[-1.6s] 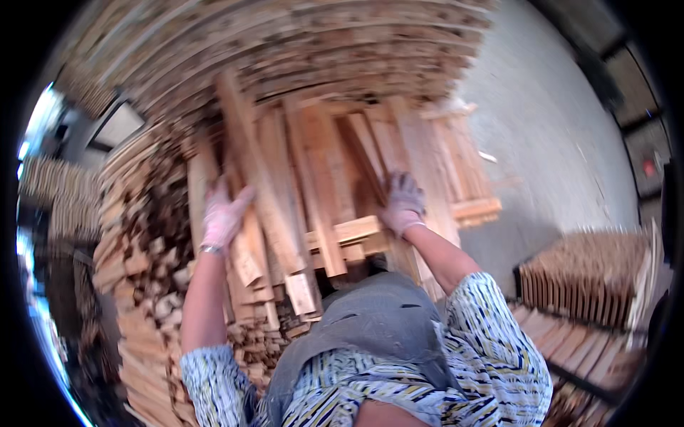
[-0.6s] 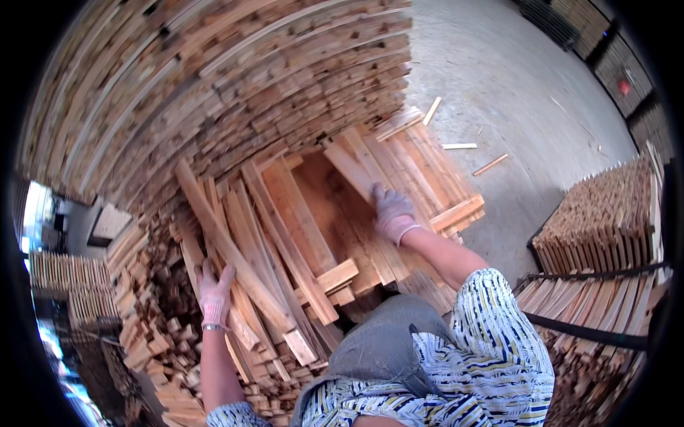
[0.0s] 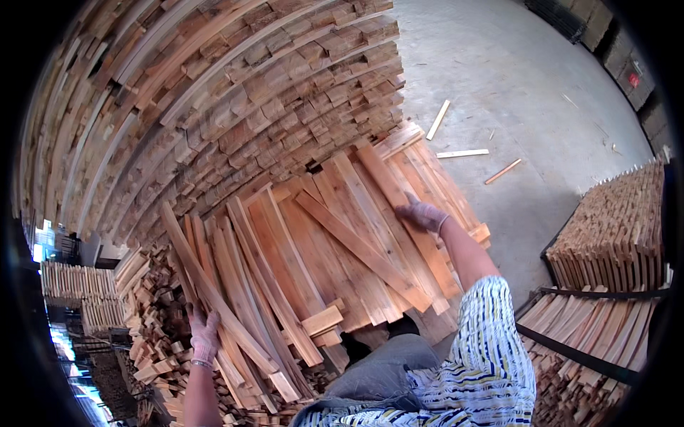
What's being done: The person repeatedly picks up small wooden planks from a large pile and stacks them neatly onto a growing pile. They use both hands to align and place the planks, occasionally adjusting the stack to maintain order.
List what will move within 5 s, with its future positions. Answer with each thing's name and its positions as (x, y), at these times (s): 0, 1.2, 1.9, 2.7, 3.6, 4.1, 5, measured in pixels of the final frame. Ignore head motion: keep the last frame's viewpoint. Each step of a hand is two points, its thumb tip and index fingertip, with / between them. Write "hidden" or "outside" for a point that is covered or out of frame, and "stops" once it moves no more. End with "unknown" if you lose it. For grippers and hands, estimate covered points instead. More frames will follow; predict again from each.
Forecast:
orange-brown wooden plank: (360, 249) (360, 249) (404, 235) hidden hidden hidden hidden
narrow wooden plank: (271, 282) (277, 282) (413, 225) (329, 236) (443, 205) (434, 202) (438, 201)
small bunch of pale planks: (214, 292) (214, 292) (214, 292) (214, 292) (214, 292) (214, 292) (241, 279)
left hand: (213, 313)/(196, 297) (224, 306)/(202, 295) (216, 307)/(199, 294) (225, 305)/(202, 294) (213, 307)/(202, 297) (213, 309)/(201, 299) (219, 299)/(204, 290)
right hand: (400, 210)/(407, 187) (262, 286)/(274, 251) (406, 239)/(399, 211) (335, 260)/(335, 218) (433, 202)/(441, 186) (408, 199)/(421, 177) (253, 286)/(292, 211)

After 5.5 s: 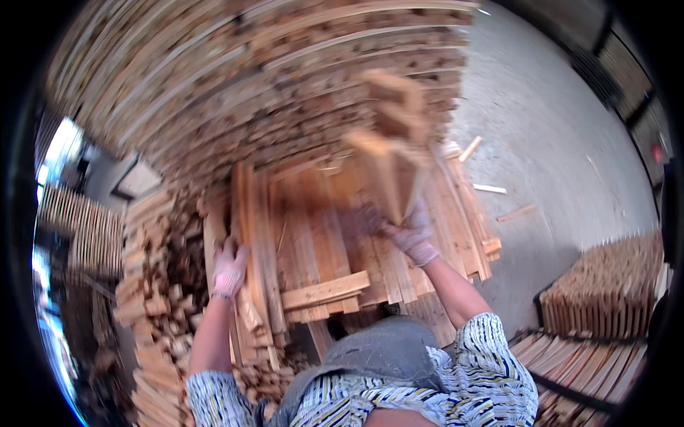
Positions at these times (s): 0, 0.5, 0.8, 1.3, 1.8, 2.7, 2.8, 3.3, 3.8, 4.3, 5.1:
small bunch of pale planks: (398, 176) (433, 229) (436, 226) (469, 208) (472, 196) (482, 190) stops
orange wooden plank: hidden hidden hidden hidden hidden (252, 234) (253, 233) (282, 200) (389, 182) (421, 219) (417, 233)
pale knotty wooden plank: hidden hidden hidden hidden hidden (273, 240) (273, 240) (305, 220) (412, 167) (428, 215) (422, 247)
slim tan wooden plank: (239, 272) hidden hidden hidden hidden (241, 260) (242, 259) (247, 257) (243, 258) (242, 263) (240, 266)
left hand: (244, 247)/(233, 238) (233, 248)/(224, 239) (230, 249)/(220, 240) (225, 252)/(214, 245) (228, 254)/(216, 245) (241, 247)/(228, 236) (242, 246)/(228, 235) (253, 246)/(236, 232) (248, 250)/(231, 233) (244, 252)/(231, 239) (242, 256)/(226, 242)
right hand: (376, 219)/(398, 180) (428, 254)/(442, 226) (432, 237)/(445, 214) (464, 208)/(469, 197) (472, 189)/(476, 176) (244, 247)/(271, 224) (244, 246)/(269, 223) (274, 213)/(286, 173) (369, 222)/(398, 178) (425, 248)/(440, 214) (435, 249)/(424, 223)

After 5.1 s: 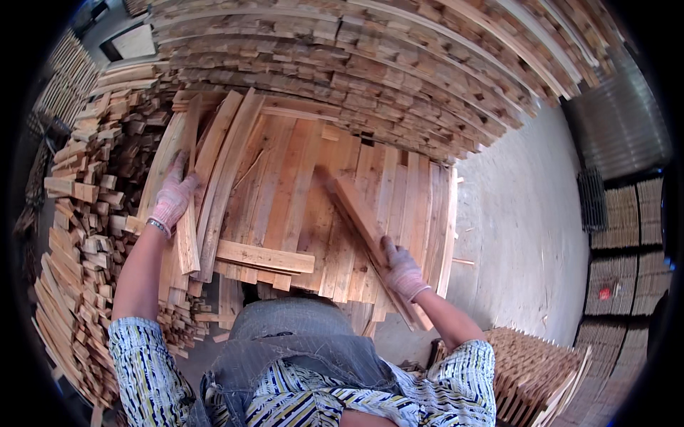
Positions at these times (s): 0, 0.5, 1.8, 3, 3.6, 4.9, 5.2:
orange wooden plank: (376, 240) (393, 168) (398, 165) stops
pale knotty wooden plank: (372, 254) (369, 255) (375, 243) (406, 304) (368, 304) (374, 282) (392, 301)
slim tan wooden plank: (187, 187) (187, 187) (178, 198) (200, 193) stops
left hand: (194, 176)/(184, 152) (190, 183)/(182, 161) (207, 186)/(186, 140) (209, 191)/(204, 157) (206, 194)/(202, 160) stops
right hand: (385, 264)/(388, 235) (393, 169)/(383, 152) (370, 257)/(377, 235) (396, 298)/(396, 294) (379, 304)/(369, 296) (387, 295)/(386, 276) (407, 309)/(402, 290)

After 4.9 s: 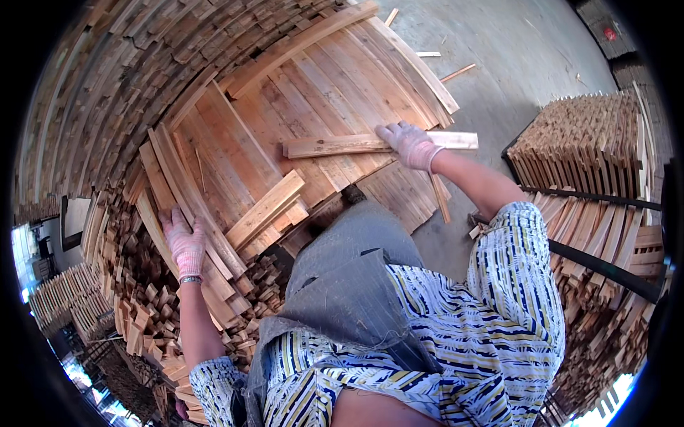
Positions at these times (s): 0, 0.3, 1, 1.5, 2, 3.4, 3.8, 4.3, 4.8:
pale knotty wooden plank: (379, 143) (409, 145) (387, 137) stops
tan wooden plank: hidden hidden hidden hidden (206, 190) (248, 108) (256, 32) (270, 52) (353, 85)
red-brown wooden plank: hidden hidden hidden hidden hidden (253, 103) (271, 18) (282, 37) (358, 86)
left hand: (196, 219)/(174, 205) (194, 222)/(172, 207) (193, 226)/(169, 212) (202, 214)/(179, 203) (203, 222)/(173, 220) stops
right hand: (400, 144)/(383, 129) (428, 140)/(406, 128) (389, 132)/(379, 132) (377, 139)/(354, 121) (191, 211)/(201, 190) (234, 123)/(257, 78) (275, 88)/(300, 17) (285, 89)/(310, 36) (336, 85)/(345, 65)

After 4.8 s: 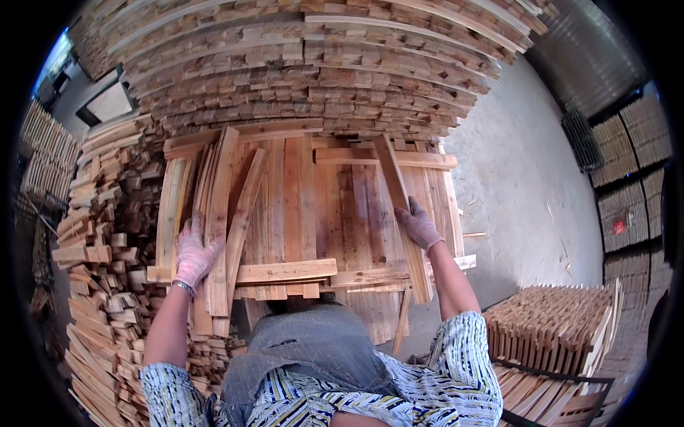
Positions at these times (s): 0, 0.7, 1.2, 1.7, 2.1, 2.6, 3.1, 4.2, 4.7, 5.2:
tan wooden plank: (404, 217) (391, 211) (324, 203) (324, 211) (319, 207) (316, 203) (318, 205) hidden hidden hidden
red-brown wooden plank: (408, 221) (394, 218) (391, 215) (391, 215) (391, 215) (391, 215) (386, 216) (324, 244) stops
pair of wooden planks: hidden hidden hidden hidden hidden hidden (219, 224) (243, 150) (297, 144) (379, 209)
left hand: (220, 240)/(195, 211) (221, 238)/(194, 212) (222, 240)/(195, 211) (219, 237)/(193, 208) (294, 287)/(296, 253) (293, 282)/(293, 257) (213, 241)/(181, 219) (221, 237)/(195, 220) (222, 238)/(194, 222) (223, 242)/(192, 224)
right hand: (395, 211)/(408, 197) (379, 214)/(391, 189) (325, 208)/(337, 187) (320, 220)/(331, 209) (316, 218)/(330, 208) (309, 219)/(321, 217) (377, 220)/(387, 199) (270, 150)/(295, 115) (304, 202)/(320, 176) (377, 225)/(392, 216)

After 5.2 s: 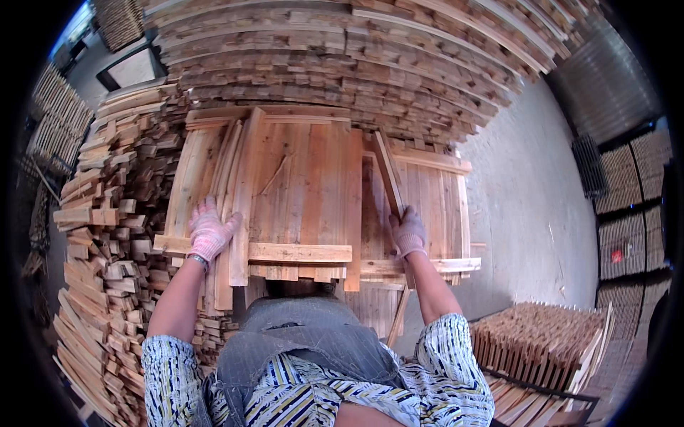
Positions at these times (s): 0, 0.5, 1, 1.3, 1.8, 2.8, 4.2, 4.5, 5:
pair of wooden planks: (397, 203) (358, 209) (385, 214) (359, 212) (362, 204) stops
bundle of narrow wooden planks: (237, 203) (237, 203) (237, 203) (237, 203) (238, 214) (199, 84) (254, 216) (259, 213) (264, 216)
few tan wooden planks: hidden hidden hidden hidden (251, 214) (237, 68) (407, 201) (402, 210) (372, 202)
left hand: (238, 218)/(207, 197) (237, 218)/(207, 197) (241, 218)/(209, 196) (244, 212)/(215, 195) (224, 203)/(213, 200) (206, 168)/(206, 135) (256, 194)/(255, 195) (256, 193)/(253, 196) (265, 191)/(251, 194)
right hand: (391, 219)/(406, 212) (350, 211)/(366, 201) (375, 213)/(389, 201) (341, 195)/(362, 178) (240, 192)/(267, 184) (223, 184)/(250, 106) (394, 221)/(422, 200) (401, 204)/(405, 199) (362, 211)/(381, 182)

